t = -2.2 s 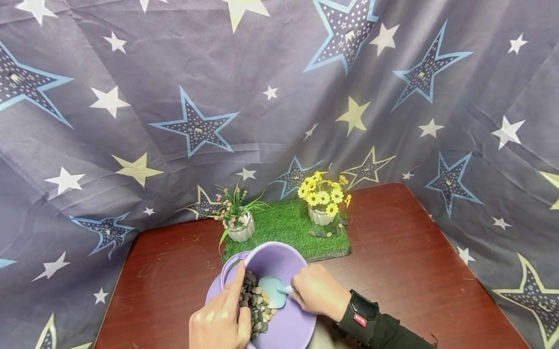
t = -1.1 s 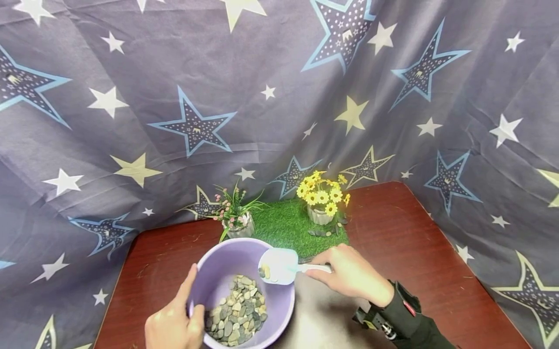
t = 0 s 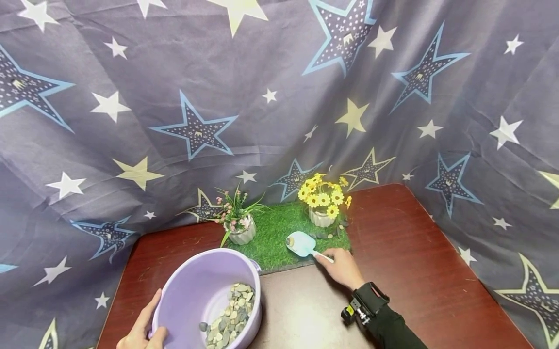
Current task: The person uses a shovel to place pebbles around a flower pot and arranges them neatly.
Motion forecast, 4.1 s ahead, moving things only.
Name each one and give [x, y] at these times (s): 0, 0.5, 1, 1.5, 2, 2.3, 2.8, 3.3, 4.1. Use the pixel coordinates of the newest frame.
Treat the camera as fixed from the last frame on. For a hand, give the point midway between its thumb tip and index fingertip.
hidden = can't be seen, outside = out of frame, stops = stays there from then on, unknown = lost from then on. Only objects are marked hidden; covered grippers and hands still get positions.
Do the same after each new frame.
light blue toy shovel: [305, 246] [302, 241] [303, 238] [304, 235] [305, 234] [306, 235] [304, 236] [305, 233] [296, 236]
scoopful of pebbles: [292, 241] [293, 233] [298, 228] [303, 229] hidden hidden hidden hidden [304, 230]

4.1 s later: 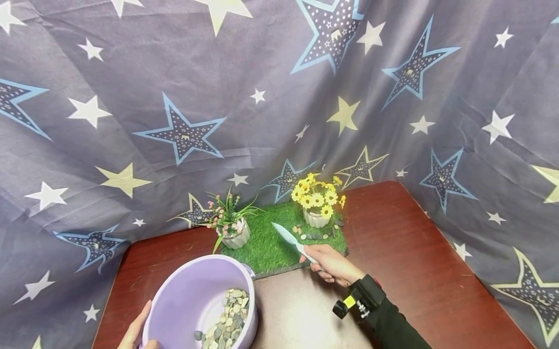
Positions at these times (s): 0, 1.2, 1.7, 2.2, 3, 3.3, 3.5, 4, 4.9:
purple plastic bucket: [201, 305] [254, 307] [256, 308] [257, 309] stops
light blue toy shovel: [290, 238] [260, 287] [268, 301] [268, 308] [264, 303] [263, 294] [266, 297] [271, 308] [269, 314]
left hand: [147, 318] [217, 310] [217, 308] [220, 306] [221, 308] [226, 310] [227, 310] [229, 308] [216, 311]
right hand: [291, 255] [272, 287] [277, 303] [278, 311] [275, 310] [272, 294] [274, 297] [281, 316] [281, 320]

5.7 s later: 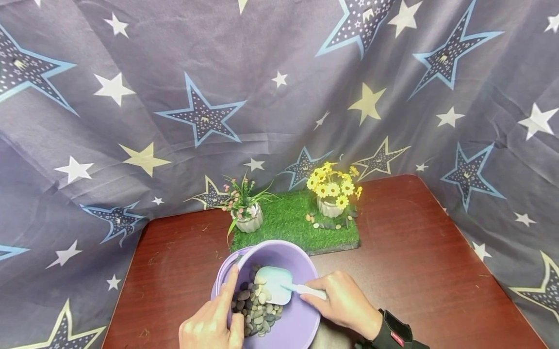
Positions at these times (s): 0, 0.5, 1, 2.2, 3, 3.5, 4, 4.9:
purple plastic bucket: [268, 296] [267, 295] [266, 295] [216, 292] [216, 291] [216, 290] [216, 290] [224, 289]
light blue toy shovel: [279, 286] [283, 279] [282, 279] [305, 231] [301, 216] [304, 212] [308, 210] [269, 232]
scoopful of pebbles: hidden [266, 283] [264, 282] [291, 230] [297, 210] [303, 206] [305, 207] [308, 208]
left hand: [223, 290] [221, 290] [217, 289] [162, 295] [160, 295] [160, 295] [160, 295] [168, 290]
right hand: [290, 293] [294, 289] [294, 290] [307, 244] [295, 229] [296, 224] [299, 221] [280, 248]

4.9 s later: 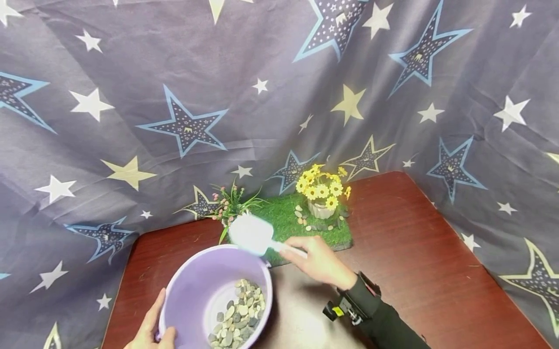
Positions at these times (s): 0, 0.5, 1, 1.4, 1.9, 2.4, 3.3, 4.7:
purple plastic bucket: [217, 299] [261, 299] [263, 303] [265, 303] [266, 304] [264, 301] [208, 302] [208, 300]
light blue toy shovel: [259, 238] [263, 275] [270, 279] [277, 289] [276, 290] [274, 281] [295, 249] [290, 208]
scoopful of pebbles: hidden hidden hidden hidden [261, 294] [258, 285] [276, 249] [284, 201]
left hand: [158, 305] [219, 297] [232, 299] [234, 298] [234, 298] [223, 298] [153, 308] [153, 308]
right hand: [270, 253] [272, 275] [278, 277] [287, 296] [287, 299] [287, 290] [306, 261] [284, 222]

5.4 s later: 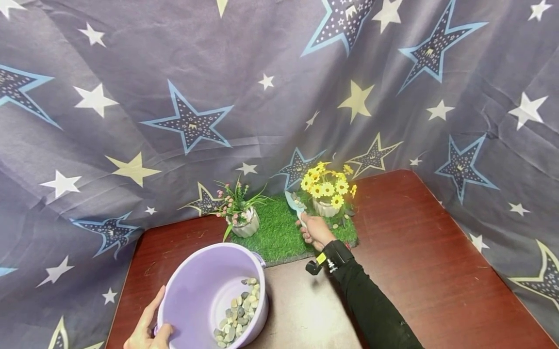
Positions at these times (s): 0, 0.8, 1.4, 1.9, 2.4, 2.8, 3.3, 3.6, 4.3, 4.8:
purple plastic bucket: [213, 297] [214, 297] [213, 297] [213, 296] [212, 297] [208, 300] [208, 301] [208, 301] [208, 301] [239, 299]
light blue toy shovel: [297, 206] [295, 208] [293, 215] [296, 233] [296, 232] [285, 211] [279, 206] [276, 205] [282, 196] [250, 250]
left hand: [157, 304] [158, 305] [158, 305] [157, 306] [154, 306] [148, 311] [149, 311] [149, 312] [151, 310] [181, 294]
right hand: [287, 219] [286, 220] [291, 232] [298, 247] [298, 245] [285, 223] [278, 221] [275, 218] [283, 211] [266, 251]

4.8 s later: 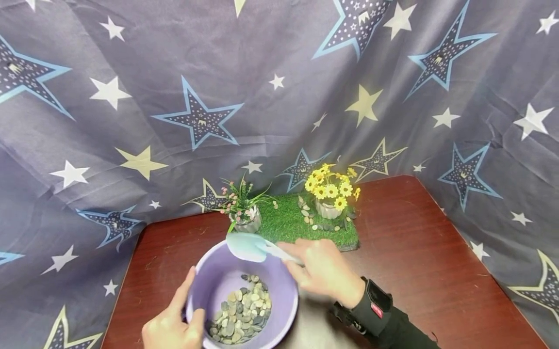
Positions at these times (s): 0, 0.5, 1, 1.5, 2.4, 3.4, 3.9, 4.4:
purple plastic bucket: [242, 295] [265, 299] [268, 300] [268, 300] [240, 298] [207, 299] stops
light blue toy shovel: [254, 247] [264, 272] [278, 281] [280, 288] [282, 266] [296, 223] [287, 216] [286, 217]
scoopful of pebbles: hidden hidden hidden [268, 295] [264, 270] [288, 220] [279, 212] [277, 216]
left hand: [184, 287] [223, 295] [237, 296] [237, 295] [182, 296] [150, 310] stops
right hand: [270, 249] [274, 274] [284, 288] [289, 293] [296, 270] [296, 236] [283, 228] [282, 230]

